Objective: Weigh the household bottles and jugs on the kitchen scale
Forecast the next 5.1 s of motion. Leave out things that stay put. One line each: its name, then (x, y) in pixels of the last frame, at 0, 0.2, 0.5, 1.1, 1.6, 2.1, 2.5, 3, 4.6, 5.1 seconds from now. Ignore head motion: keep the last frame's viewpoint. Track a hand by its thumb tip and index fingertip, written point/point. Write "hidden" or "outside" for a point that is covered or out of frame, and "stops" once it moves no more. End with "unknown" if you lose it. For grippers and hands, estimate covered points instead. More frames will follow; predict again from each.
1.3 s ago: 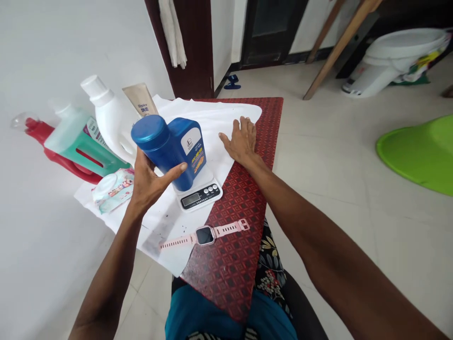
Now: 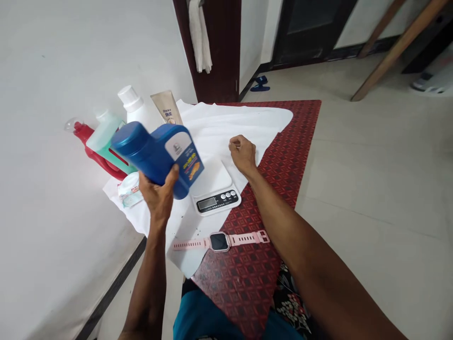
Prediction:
blue plastic bottle: (164, 160) (146, 171) (156, 175) (156, 168) stops
beige conditioner tube: (167, 110) (167, 110) (167, 110) (167, 110) (167, 110) (174, 116) (188, 125) (185, 144) (280, 85) (253, 97)
left hand: (177, 166)/(160, 165) (158, 176)/(141, 174) (164, 179)/(149, 177) (163, 181)/(141, 174) (183, 186)/(188, 190) (184, 190)/(191, 189) (188, 189)/(192, 190) stops
right hand: (232, 145)/(228, 145) (232, 145)/(228, 144) (231, 146)/(227, 145) (223, 149)/(226, 147) (190, 133)/(199, 124) (173, 122)/(179, 122) (189, 135)/(197, 129) (188, 159)/(195, 149) (260, 112)/(273, 109) (185, 151)/(194, 131)

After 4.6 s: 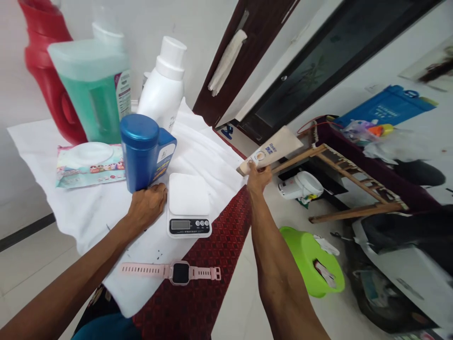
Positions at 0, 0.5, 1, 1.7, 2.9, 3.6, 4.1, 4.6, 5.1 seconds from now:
blue plastic bottle: (145, 153) (145, 153) (145, 160) (172, 139) (210, 169) (258, 167) (254, 165) stops
beige conditioner tube: (271, 151) (288, 141) stops
white jug with green label: (161, 92) (161, 92) (161, 92) (161, 92) (161, 92) (161, 92) (161, 92) (160, 103) (205, 102)
right hand: (249, 159)/(256, 163) (198, 161)/(213, 145) (148, 171)/(156, 139) (178, 161)/(200, 139) (212, 184)/(223, 162) (258, 166)/(271, 174) (205, 152)/(217, 150) (139, 103)/(141, 122) (238, 97)/(215, 132)

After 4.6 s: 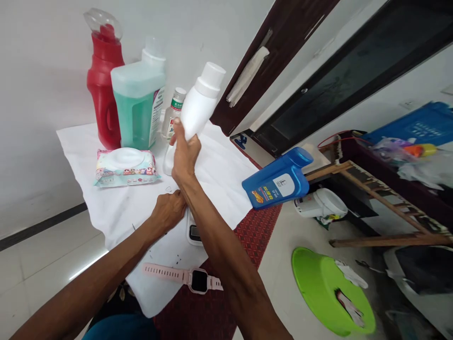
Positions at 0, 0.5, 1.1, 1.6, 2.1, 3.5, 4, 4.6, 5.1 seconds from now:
white jug with green label: (193, 115) (238, 118) (261, 163) (260, 159) (259, 158) (268, 140) stops
pack of wet wipes: (127, 167) (127, 167) (127, 167) (127, 167) (127, 167) (127, 167) (121, 167) (165, 144) (224, 197)
right hand: (177, 115)/(175, 131) (279, 117)/(249, 147) (319, 179)/(283, 200) (328, 199)/(282, 194) (293, 184)/(276, 198) (250, 151)/(279, 149) (123, 179)/(127, 149) (162, 166)/(179, 141) (219, 211)/(236, 187)

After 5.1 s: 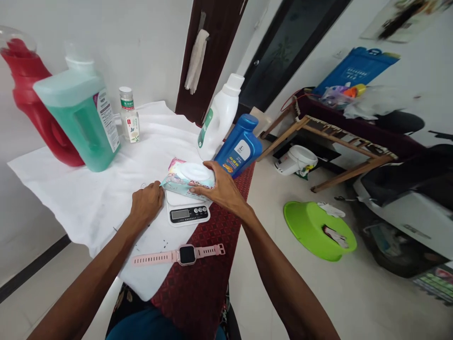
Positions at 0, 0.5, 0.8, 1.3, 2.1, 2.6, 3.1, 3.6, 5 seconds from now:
pack of wet wipes: (188, 178) (188, 176) (206, 173) (227, 174) (224, 182) stops
small clear bottle with white cap: (130, 115) (130, 115) (130, 115) (130, 115) (130, 115) (142, 120) (197, 157) (196, 160) (191, 128)
left hand: (159, 190)/(158, 192) (159, 187)/(155, 191) (160, 187)/(156, 191) (159, 186)/(156, 191) (136, 157)/(139, 164) (135, 158)/(134, 162) (134, 158)/(133, 162) (134, 159)/(134, 163) (136, 159)/(136, 164)
right hand: (188, 191)/(199, 166) (186, 191)/(196, 163) (204, 182)/(219, 164) (221, 175)/(238, 166) (116, 108)/(135, 98) (128, 106)/(143, 109) (189, 150)/(196, 141) (202, 150)/(205, 138) (188, 113)/(198, 100)

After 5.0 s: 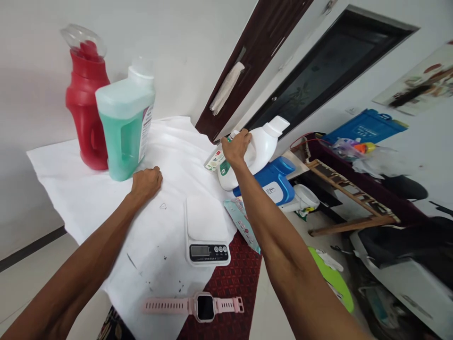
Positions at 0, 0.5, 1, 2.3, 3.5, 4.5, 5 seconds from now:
translucent jug of green detergent: (127, 121) (128, 119) (145, 124) (265, 191) (260, 139) (218, 135) (196, 133)
right hand: (221, 138)/(235, 128) (90, 144)/(117, 139) (129, 117)/(140, 141) (283, 201)/(279, 225) (292, 142)/(273, 167) unknown

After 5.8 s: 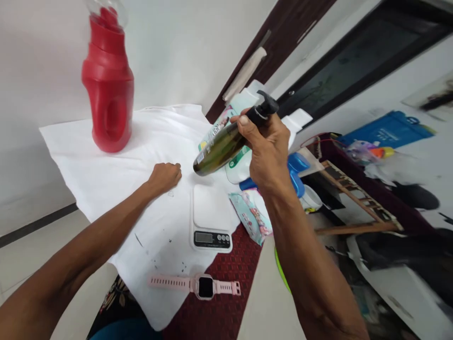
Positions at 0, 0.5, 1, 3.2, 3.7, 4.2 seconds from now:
dark olive pump bottle: (230, 140) (252, 197) (253, 196) (222, 164) hidden hidden
red OMO detergent jug: (108, 83) (108, 83) (108, 83) (126, 99) (264, 140) (268, 192)
right hand: (235, 114)/(235, 113) (259, 187)/(258, 175) (261, 189)/(267, 170) (126, 94)/(145, 136) (301, 164)/(274, 198) (313, 216)/(286, 237)

